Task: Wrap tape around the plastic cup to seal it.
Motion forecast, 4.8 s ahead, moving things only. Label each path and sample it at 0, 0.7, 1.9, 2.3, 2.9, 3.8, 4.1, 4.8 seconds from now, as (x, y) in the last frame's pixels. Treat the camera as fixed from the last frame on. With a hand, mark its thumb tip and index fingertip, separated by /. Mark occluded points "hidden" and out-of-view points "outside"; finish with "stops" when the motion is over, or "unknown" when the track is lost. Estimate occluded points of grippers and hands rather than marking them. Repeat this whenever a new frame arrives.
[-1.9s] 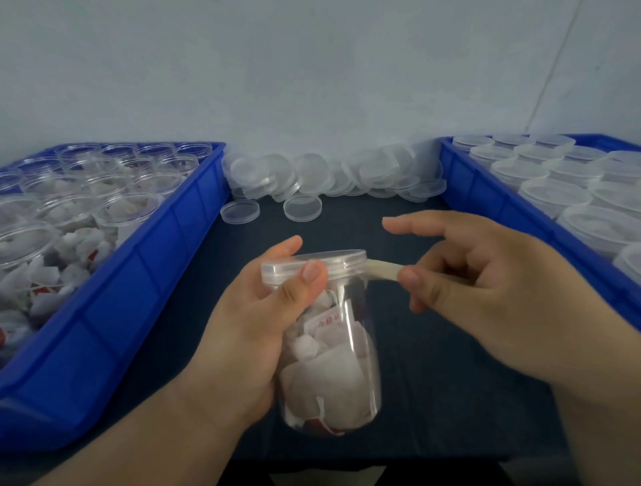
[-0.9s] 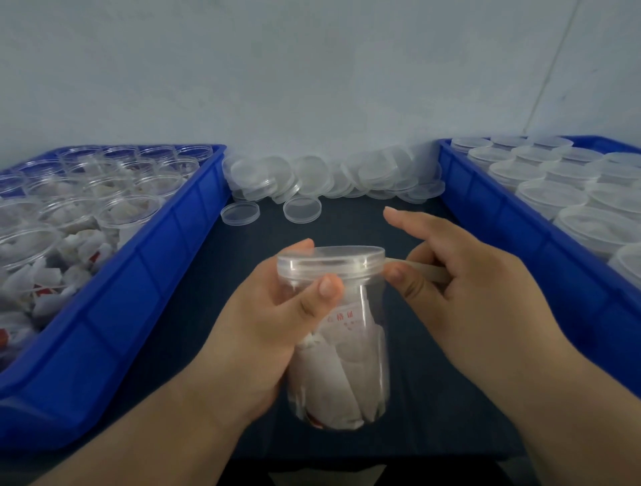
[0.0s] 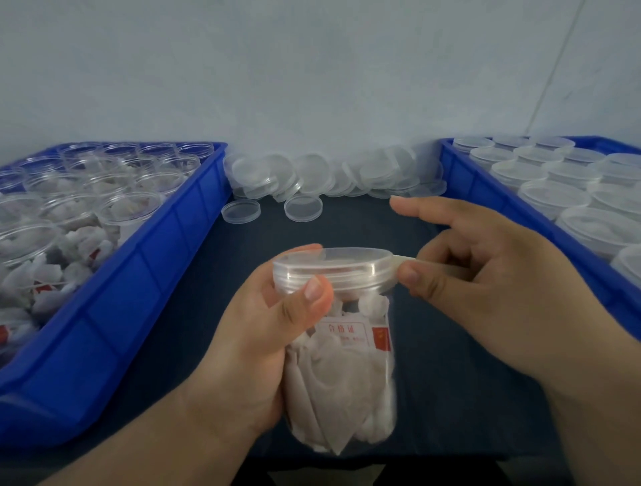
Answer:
clear lidded plastic cup of tea bags: (339, 351) (336, 338) (341, 350) (325, 373) (341, 366) (326, 357) (341, 367) (337, 352)
roll of clear tape: (436, 270) (417, 286) (428, 287) (410, 315) (419, 284) (417, 288) (435, 280) (416, 291)
left hand: (338, 309)/(336, 253) (366, 326)/(319, 237) (354, 318)/(319, 237) (333, 302)/(313, 256) (340, 310)/(328, 266) (328, 288)/(313, 252) (329, 313)/(328, 255) (359, 316)/(325, 244)
right hand: (404, 276)/(390, 192) (376, 298)/(369, 210) (381, 290)/(381, 230) (408, 299)/(382, 232) (384, 275)/(371, 226) (438, 281)/(400, 213) (410, 283)/(390, 213) (372, 292)/(366, 233)

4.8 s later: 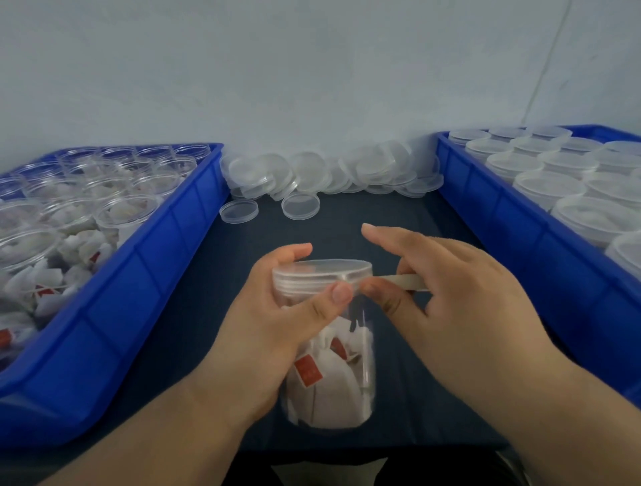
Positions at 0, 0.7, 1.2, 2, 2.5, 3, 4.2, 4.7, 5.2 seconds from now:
clear lidded plastic cup of tea bags: (329, 346) (321, 348) (324, 337) (318, 360) (316, 372) (286, 347) (312, 383) (334, 403) hidden
roll of clear tape: (407, 284) (407, 282) (399, 328) (402, 323) (397, 308) (393, 298) hidden (399, 303) (399, 303)
left hand: (346, 309)/(317, 240) (325, 306)/(303, 236) (352, 355)/(329, 266) (347, 349)/(320, 294) (356, 379)/(326, 292) (265, 272)/(271, 251) (321, 349)/(334, 267) (334, 381)/(305, 221) unknown
right hand: (362, 286)/(357, 228) (366, 279)/(361, 234) (363, 309)/(362, 304) (377, 325)/(363, 325) (392, 242)/(391, 253) (360, 334)/(352, 272) (385, 269)/(336, 258) (330, 453)/(286, 287) unknown

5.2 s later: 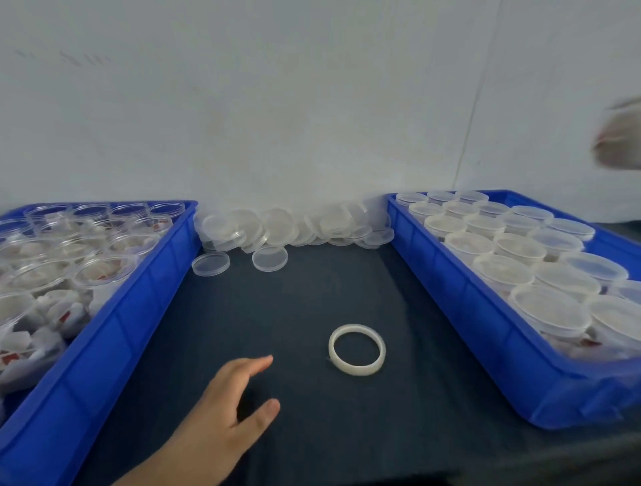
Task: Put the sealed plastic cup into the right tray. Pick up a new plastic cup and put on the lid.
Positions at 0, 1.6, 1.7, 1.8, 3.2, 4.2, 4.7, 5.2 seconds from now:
clear plastic cup of tea bags: (104, 283) (104, 283) (104, 283) (104, 283) (206, 254) (279, 300) (298, 311) (299, 315)
translucent round plastic lid: (269, 258) (269, 258) (269, 258) (269, 258) (269, 258) (264, 253) (309, 258) (335, 286)

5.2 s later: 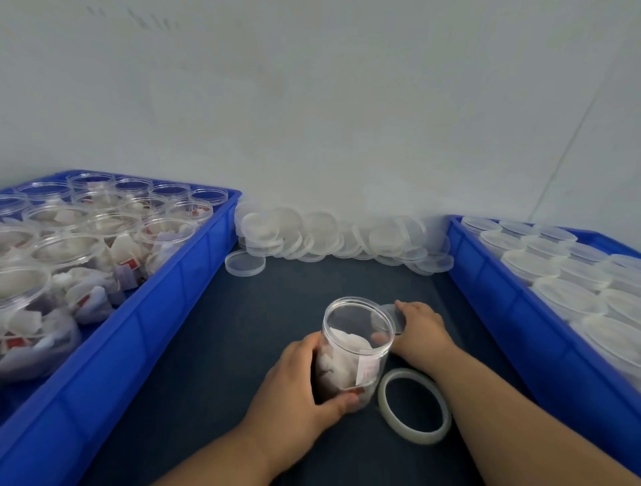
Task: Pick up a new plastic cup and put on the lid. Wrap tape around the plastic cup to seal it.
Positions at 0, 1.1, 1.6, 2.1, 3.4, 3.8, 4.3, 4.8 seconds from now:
clear plastic cup of tea bags: (353, 356) (349, 360) (349, 361) (349, 363) (351, 361) (352, 362) (351, 370) (346, 391)
translucent round plastic lid: (391, 320) (360, 325) (360, 325) (356, 321) (360, 325) (362, 327) (360, 334) (352, 354)
left hand: (365, 403)/(339, 336) (358, 400)/(341, 347) (351, 400)/(336, 344) (355, 397)/(337, 344) (351, 398)/(336, 332) (353, 398)/(335, 333) (364, 422)/(337, 346) (373, 437)/(342, 340)
right hand: (370, 336)/(399, 302) (338, 351)/(328, 321) (347, 354)/(329, 323) (328, 338)/(324, 311) (354, 354)/(372, 283) (361, 358)/(366, 281) (346, 379)/(341, 288) (326, 397)/(321, 321)

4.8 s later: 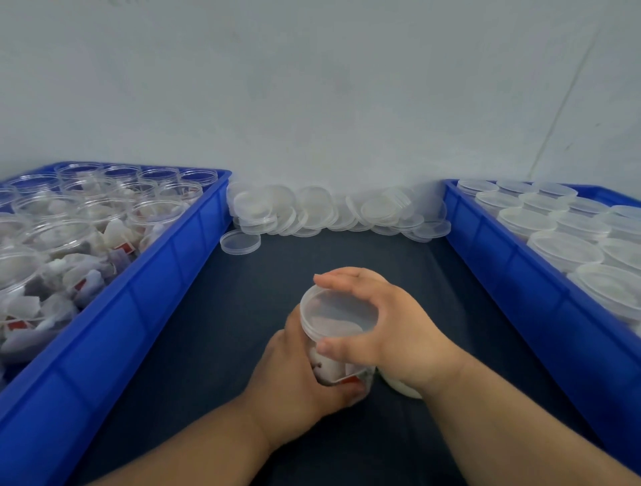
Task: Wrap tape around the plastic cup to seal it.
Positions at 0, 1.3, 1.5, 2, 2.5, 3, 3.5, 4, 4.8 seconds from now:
roll of clear tape: (403, 381) (451, 358) (432, 367) (461, 380) (442, 327) (456, 306) (464, 319) (475, 329) (480, 345)
clear plastic cup of tea bags: (340, 351) (360, 346) (360, 346) (360, 346) (358, 351) (375, 390) (394, 436) (368, 427) outside
translucent round plastic lid: (340, 312) (365, 309) (365, 309) (365, 309) (362, 311) (379, 309) (412, 353) (371, 332) (420, 387)
left hand: (367, 392)/(334, 304) (452, 396)/(434, 320) (400, 370)/(405, 349) (392, 410)/(391, 409) (388, 367)/(322, 249) (378, 335)/(356, 272) (463, 406)/(360, 284) (365, 331)/(341, 286) (397, 419)/(358, 303)
right hand: (315, 353)/(309, 283) (431, 399)/(441, 408) (413, 429)/(422, 425) (414, 402)/(401, 367) (406, 341)/(411, 352) (415, 323)/(415, 334) (415, 335)/(417, 349) (471, 337)/(436, 269) (445, 330)/(428, 251)

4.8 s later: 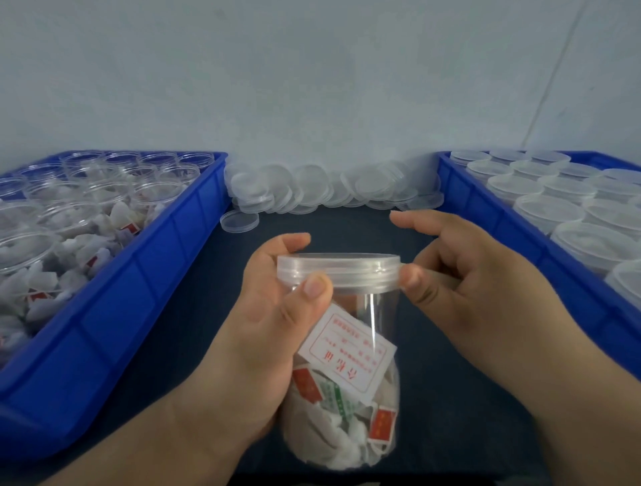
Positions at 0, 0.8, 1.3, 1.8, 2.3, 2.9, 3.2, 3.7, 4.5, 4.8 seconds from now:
roll of clear tape: (437, 281) (437, 279) (447, 276) (429, 277) (436, 286) (434, 281) (472, 271) (451, 281) (433, 296) (445, 288)
clear plastic cup of tea bags: (340, 361) (331, 359) (347, 370) (357, 348) (336, 372) (341, 368) (325, 353) (353, 375) (336, 352) (342, 361)
translucent round plastic lid: (339, 269) (330, 272) (342, 271) (342, 273) (333, 284) (336, 274) (320, 271) (347, 284) (334, 279) (336, 283)
left hand: (338, 312)/(329, 248) (331, 275)/(355, 288) (335, 299)/(341, 257) (355, 314)/(322, 240) (345, 301)/(348, 279) (330, 303)/(340, 260) (330, 296)/(326, 258) (348, 340)/(339, 267) (358, 307)/(310, 238) (350, 303)/(332, 262)
right hand: (397, 261)/(393, 202) (442, 267)/(420, 195) (407, 264)/(409, 203) (394, 264)/(401, 217) (440, 287)/(415, 211) (404, 273)/(394, 216) (453, 254)/(456, 194) (411, 266)/(415, 208) (387, 282)/(391, 218) (452, 266)/(435, 198)

